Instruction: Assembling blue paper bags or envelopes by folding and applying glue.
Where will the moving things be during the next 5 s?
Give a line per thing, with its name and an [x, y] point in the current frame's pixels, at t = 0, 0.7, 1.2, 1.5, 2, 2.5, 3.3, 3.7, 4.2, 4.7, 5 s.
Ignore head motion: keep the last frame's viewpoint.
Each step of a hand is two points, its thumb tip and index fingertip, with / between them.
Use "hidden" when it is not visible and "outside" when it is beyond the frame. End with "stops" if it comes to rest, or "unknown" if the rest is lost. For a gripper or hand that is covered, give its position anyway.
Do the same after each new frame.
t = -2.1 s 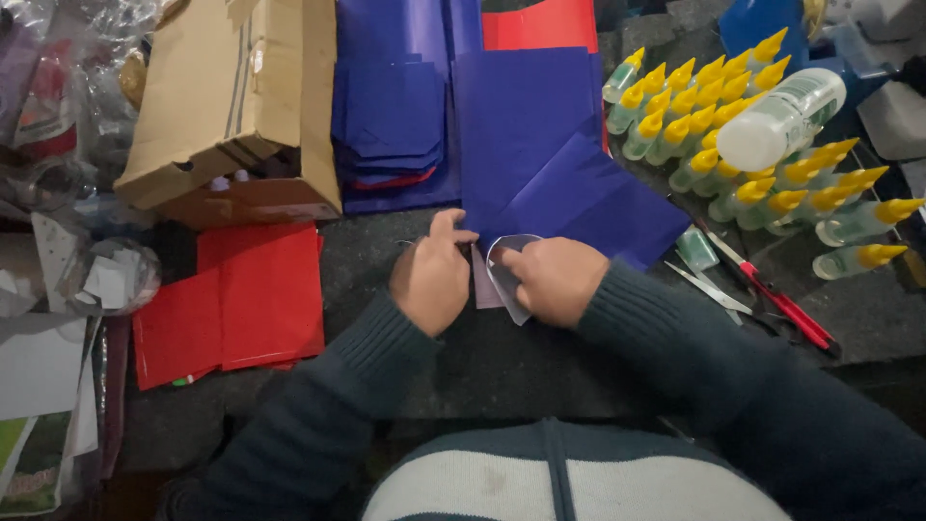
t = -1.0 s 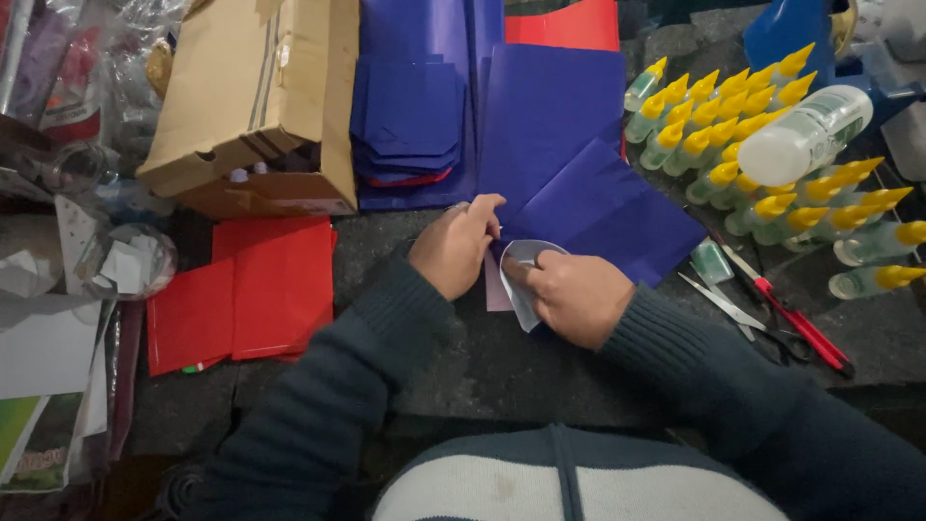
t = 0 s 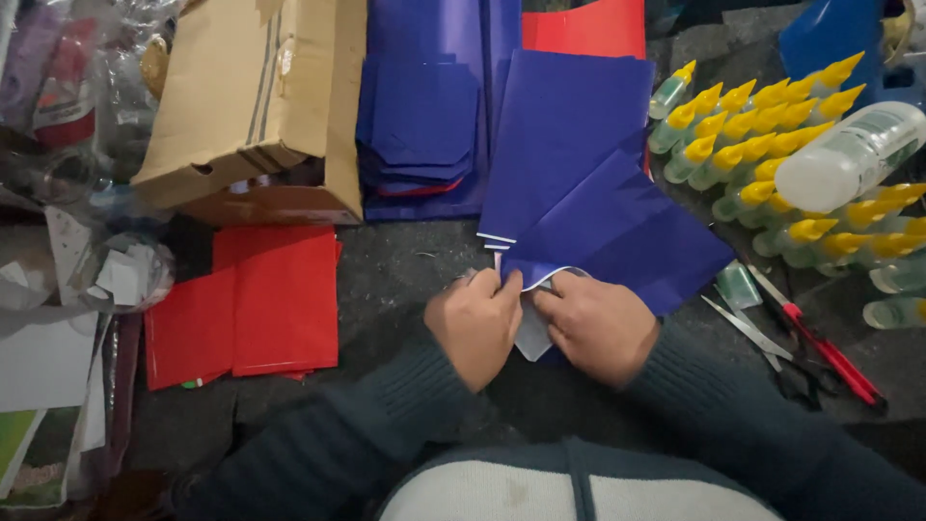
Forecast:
left hand: [518, 302]/[518, 276] [516, 295]/[513, 276] [525, 307]/[508, 271] [534, 333]/[506, 273] [518, 314]/[491, 316] [514, 329]/[499, 330] [535, 354]/[514, 282] [541, 380]/[517, 288] [541, 386]/[525, 297] stops
right hand: [549, 327]/[534, 304] [545, 330]/[526, 302] [551, 324]/[534, 301] [553, 314]/[540, 298] [549, 324]/[537, 306] [553, 330]/[525, 312] [560, 329]/[535, 315] [563, 324]/[550, 307] [560, 310]/[550, 296] [564, 305]/[556, 293] [565, 303]/[556, 282]

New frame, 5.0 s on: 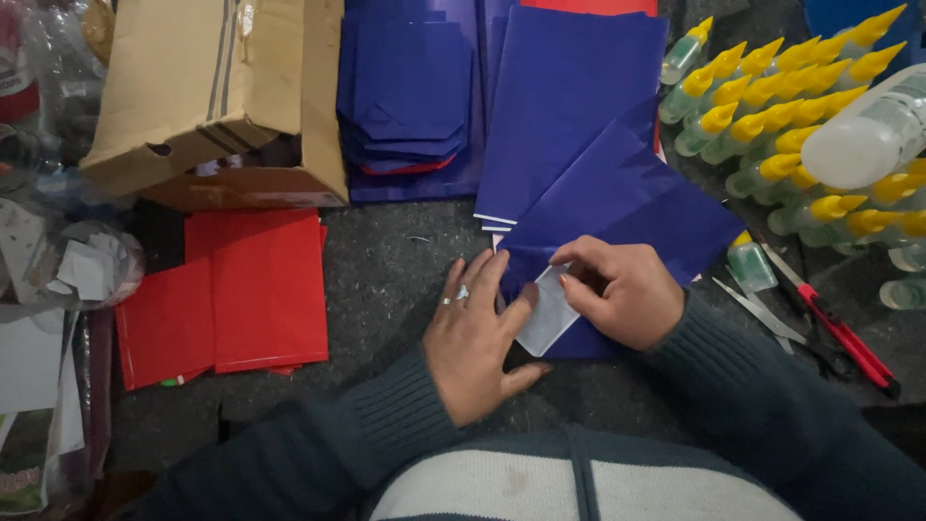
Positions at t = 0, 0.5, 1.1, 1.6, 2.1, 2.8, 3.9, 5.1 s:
blue paper bag: [619, 232] [618, 235] [617, 239] [618, 239] [622, 235] [620, 236] [613, 248] [576, 255]
left hand: [539, 370]/[528, 280] [541, 369]/[534, 278] [542, 371]/[530, 289] [498, 304]/[484, 241] [482, 275]/[486, 243] [496, 288]/[519, 266] [524, 327]/[526, 267] [551, 382]/[545, 279]
right hand: [564, 283]/[555, 261] [550, 297]/[519, 249] [592, 276]/[582, 237] [556, 291]/[511, 270] [561, 331]/[543, 316] [571, 352]/[515, 348] [607, 378]/[615, 340] [628, 395]/[646, 288]

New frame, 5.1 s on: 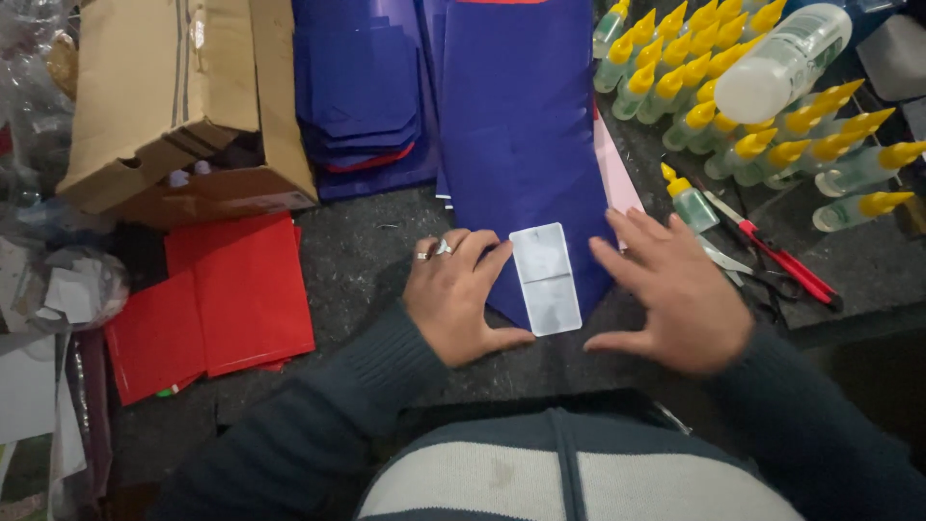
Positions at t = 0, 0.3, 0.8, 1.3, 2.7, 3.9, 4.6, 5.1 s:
small glue bottle with yellow nozzle: [689, 201] [691, 208] [712, 205] [637, 293] [621, 287] [624, 279] [635, 289] [573, 296]
left hand: [522, 341]/[504, 246] [532, 324]/[504, 247] [534, 331]/[501, 242] [534, 331]/[501, 240] [531, 331]/[502, 240] [530, 326]/[507, 238] [517, 318]/[504, 241] [506, 299]/[510, 243]
right hand: [593, 343]/[595, 242] [675, 240]/[701, 196] [711, 220]/[729, 195] [636, 301]/[641, 283] [614, 293]/[625, 283] [617, 283]/[628, 275] [631, 293]/[641, 283] [565, 303]/[575, 295]

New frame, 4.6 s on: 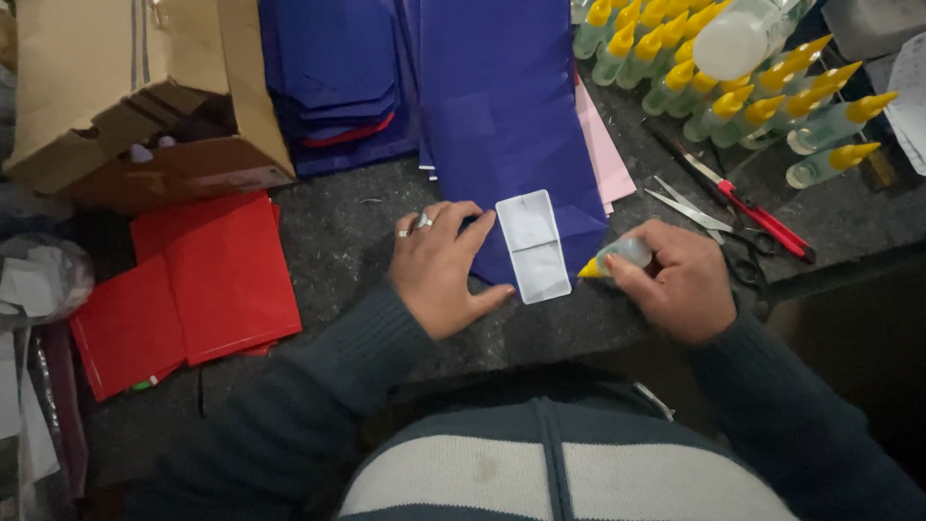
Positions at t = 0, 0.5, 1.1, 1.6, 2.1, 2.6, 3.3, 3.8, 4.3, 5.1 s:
small glue bottle with yellow nozzle: [618, 258] [558, 267] [551, 267] [541, 262] [545, 259] [547, 248] [526, 205] [523, 205] [517, 204] [536, 185]
left hand: [502, 294]/[486, 217] [490, 275]/[492, 218] [486, 272]/[490, 217] [487, 272]/[489, 218] [486, 272]/[488, 217] [484, 278]/[477, 233] [484, 281]/[476, 235] [484, 283]/[474, 240] [483, 282]/[475, 226] [483, 282]/[469, 246]
right hand: [613, 263]/[623, 253] [550, 275]/[559, 267] [539, 278]/[546, 269] [532, 274]/[539, 261] [535, 270]/[544, 258] [537, 260]/[550, 248] [516, 213]/[531, 206] [511, 212]/[529, 208] [506, 214]/[520, 209] [523, 193]/[536, 187]

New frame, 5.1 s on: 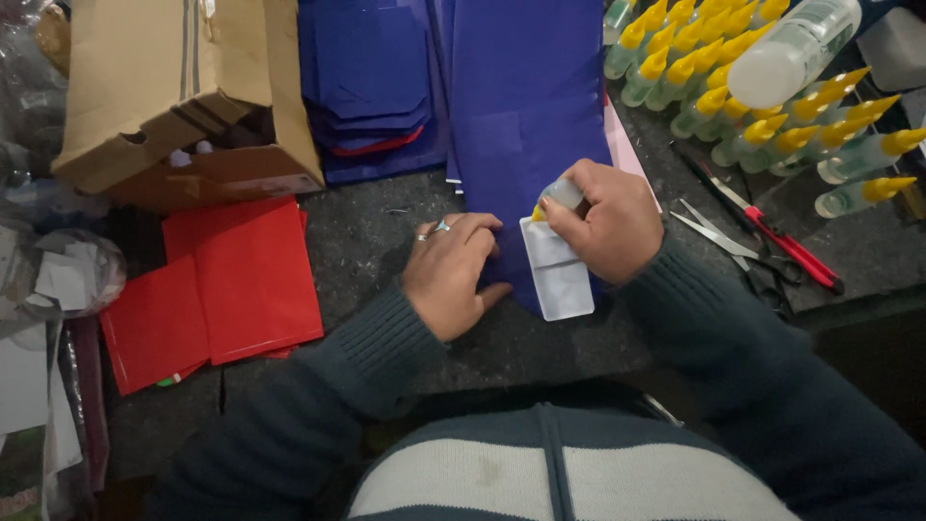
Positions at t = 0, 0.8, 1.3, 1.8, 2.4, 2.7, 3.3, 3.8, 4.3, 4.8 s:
small glue bottle with yellow nozzle: [560, 197] [585, 190] [561, 196] [589, 192] [565, 196] [571, 196] [567, 196] [598, 188] [605, 188] [625, 191]
right hand: [547, 204]/[560, 198] [570, 197]/[582, 197] [545, 204]/[557, 200] [575, 195]/[590, 194] [548, 204]/[564, 201] [555, 202]/[570, 200] [553, 200]/[567, 199] [584, 192]/[598, 190] [592, 189]/[606, 188] [617, 191]/[630, 191]

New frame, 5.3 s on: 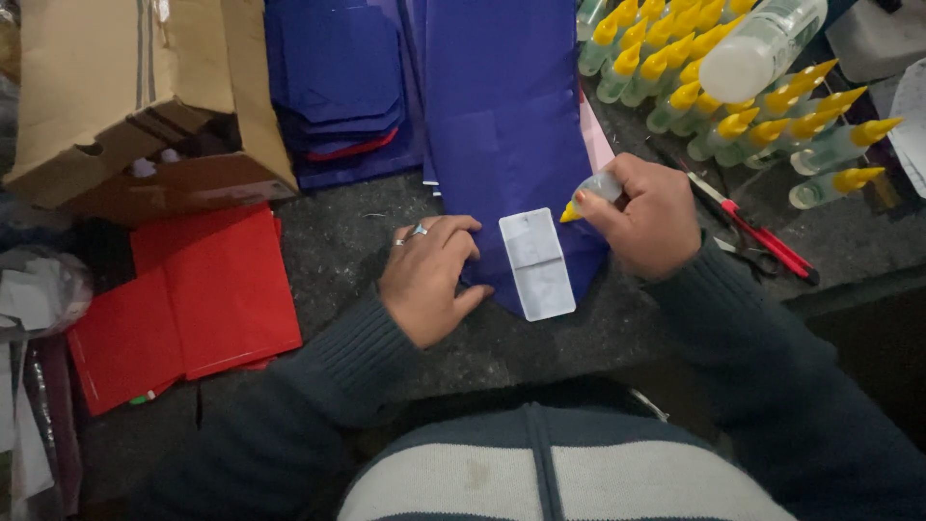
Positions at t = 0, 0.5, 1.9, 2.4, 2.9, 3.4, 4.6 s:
small glue bottle with yellow nozzle: [595, 194] [589, 201] [599, 195] [598, 193] [567, 205] [528, 211] [529, 219]
right hand: [581, 196]/[601, 196] [577, 207]/[589, 204] [587, 196]/[602, 194] [586, 195]/[602, 197] [557, 210]/[565, 206] [516, 219]/[527, 213] [517, 227]/[539, 222]

